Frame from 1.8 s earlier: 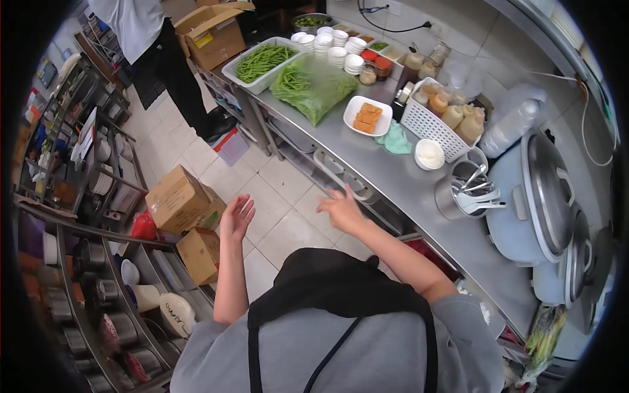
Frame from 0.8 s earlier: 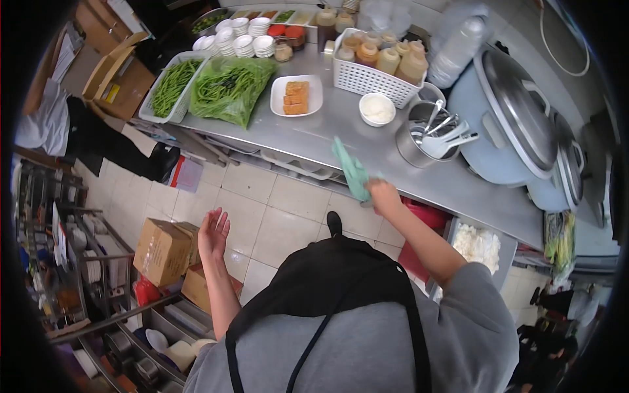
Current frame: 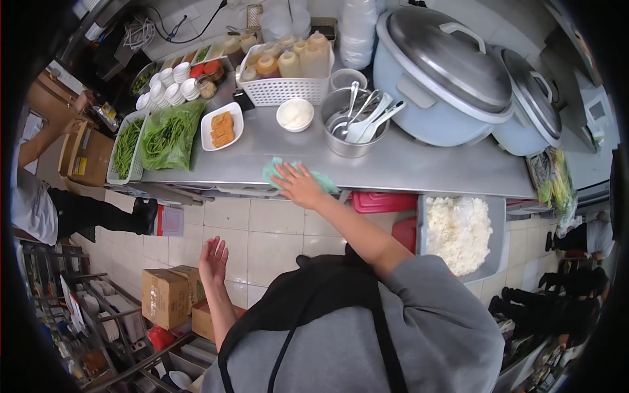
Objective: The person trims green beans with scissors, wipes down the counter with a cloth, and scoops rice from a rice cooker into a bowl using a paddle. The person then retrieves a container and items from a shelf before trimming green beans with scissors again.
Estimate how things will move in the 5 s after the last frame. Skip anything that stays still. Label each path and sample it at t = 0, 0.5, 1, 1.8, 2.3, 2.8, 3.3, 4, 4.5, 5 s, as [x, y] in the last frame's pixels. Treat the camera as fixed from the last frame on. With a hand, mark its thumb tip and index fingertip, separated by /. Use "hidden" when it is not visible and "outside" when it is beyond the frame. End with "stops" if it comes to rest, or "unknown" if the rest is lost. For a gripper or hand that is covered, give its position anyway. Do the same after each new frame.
green cleaning cloth: [298, 177] [406, 153] [385, 174] [235, 221] [242, 174] [187, 177] [344, 182] [263, 136] [244, 165] [234, 170]
white square dish of fried food: [222, 128] [222, 128] [222, 128] [222, 128] [222, 128] [222, 128] [222, 128] [221, 128] [223, 129] [212, 153]
left hand: [205, 243]/[210, 241] [285, 222]/[289, 221] [275, 240]/[281, 237] [230, 255]/[227, 232] [175, 239]/[174, 231] [168, 219]/[170, 210] [167, 208]/[171, 200] [201, 152]/[206, 150] [209, 148]/[213, 138] [185, 174]/[192, 157]
right hand: [282, 194]/[274, 176] [389, 139]/[387, 125] [386, 183]/[376, 164] [225, 199]/[236, 205] [245, 190]/[228, 183] [189, 186]/[175, 184] [340, 198]/[335, 175] [247, 148]/[247, 132] [238, 180]/[232, 170] [221, 168]/[236, 130]

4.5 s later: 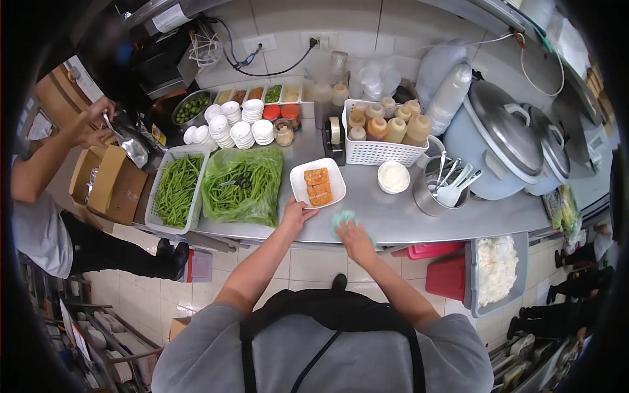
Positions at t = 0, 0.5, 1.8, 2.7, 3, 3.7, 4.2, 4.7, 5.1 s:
green cleaning cloth: [347, 225] [358, 226] [352, 212] [366, 212] stops
white square dish of fried food: [317, 185] [322, 213] [299, 216] [320, 201] stops
left hand: [307, 205]/[306, 194] [298, 236]/[300, 216] [278, 236]/[283, 219] [289, 212]/[282, 203] [262, 210]/[255, 199] [63, 171]/[55, 157] [40, 175]/[40, 169] unknown
right hand: [345, 240]/[339, 230] [341, 231]/[355, 192] [359, 204]/[350, 201] [384, 162]/[390, 120] [342, 104]/[318, 54] unknown

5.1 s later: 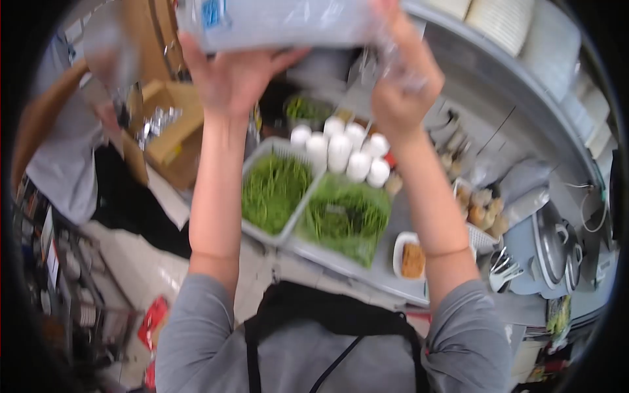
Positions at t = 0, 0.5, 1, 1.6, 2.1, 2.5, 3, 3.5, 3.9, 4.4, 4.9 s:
small clear plastic container: hidden hidden hidden hidden hidden hidden [251, 317] [251, 317] [244, 320] [193, 331] [267, 339]
left hand: [174, 40]/outside [184, 109]/[228, 64] [103, 358]/[97, 311] unknown
right hand: [381, 62]/[378, 7] [401, 128]/[403, 112] [177, 349]/[151, 341] unknown

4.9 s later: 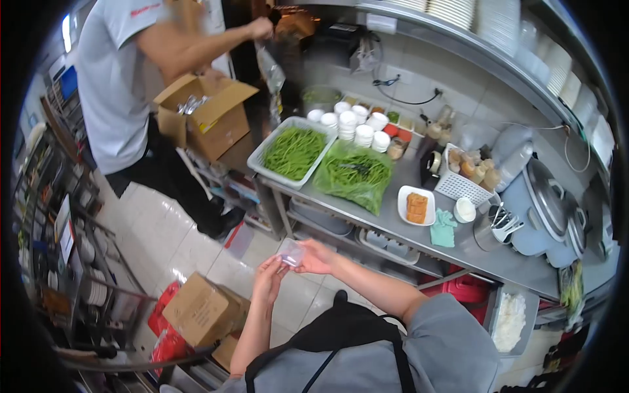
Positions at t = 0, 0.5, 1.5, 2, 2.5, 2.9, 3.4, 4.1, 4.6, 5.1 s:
small clear plastic container: [291, 253] [358, 179] [352, 68] [335, 38] [329, 38] [320, 42] [313, 45] [280, 60] [273, 66] [270, 64]
left hand: [277, 258]/[282, 253] [358, 183]/[356, 179] [343, 72]/[346, 68] [327, 44]/[330, 40] [321, 45]/[323, 41] [312, 49]/[314, 44] [306, 52]/[307, 48] [274, 68]/[275, 64] [267, 74]/[268, 70] [266, 72]/[266, 69]
right hand: [299, 242]/[284, 251] [361, 166]/[365, 170] outside unknown

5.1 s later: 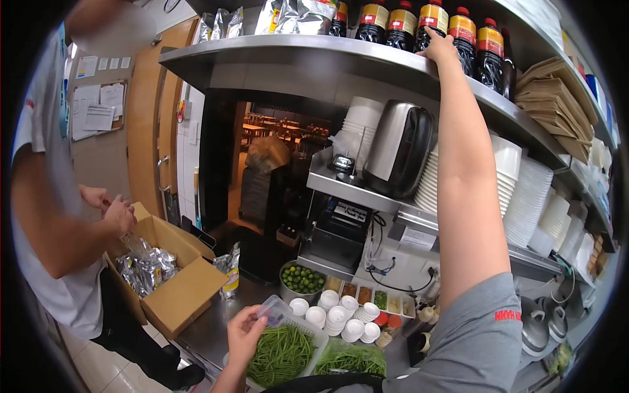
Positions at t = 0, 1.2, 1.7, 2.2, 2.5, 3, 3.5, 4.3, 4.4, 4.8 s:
small clear plastic container: [274, 310] [295, 339] [444, 306] [540, 116] hidden hidden hidden hidden hidden hidden
large dark sauce bottle with yellow label: [430, 27] [440, 40] [440, 40] [440, 40] [440, 40] [440, 40] [440, 40] [440, 40] [440, 40] hidden
left hand: [266, 319]/[264, 308] [280, 341]/[291, 335] [424, 313]/[426, 291] [450, 308]/[455, 296] [404, 304]/[410, 296] [384, 289]/[391, 281] [378, 288]/[384, 279] [369, 290]/[376, 281] [367, 291]/[374, 281] [381, 304]/[386, 293]
right hand: [421, 52]/[426, 29] [415, 208]/[387, 192] [456, 320]/[457, 289] [547, 124]/[545, 110] [518, 95]/[513, 90] [518, 103]/[513, 96] [518, 104]/[514, 95] [518, 104]/[515, 95] [519, 104]/[516, 93] [556, 151]/[555, 137]

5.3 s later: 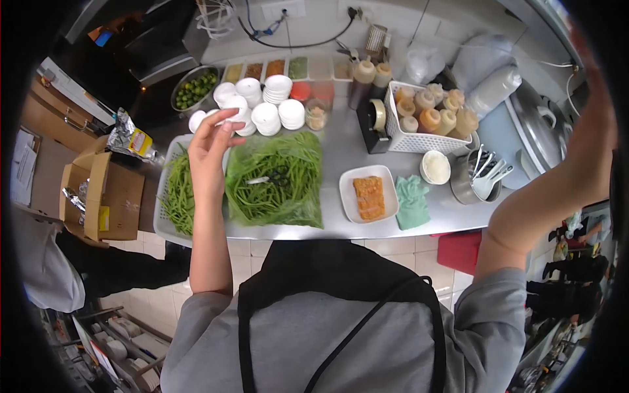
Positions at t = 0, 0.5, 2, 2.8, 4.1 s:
white square dish of fried food: [369, 196] [369, 195] [399, 185] [399, 185] hidden
black-handled scissors: [270, 180] [270, 180] [270, 180] [270, 181] [281, 173]
left hand: [226, 123]/[231, 112] [301, 171]/[302, 167] [290, 203]/[286, 194] [207, 211]/[198, 190] [196, 204]/[194, 191]

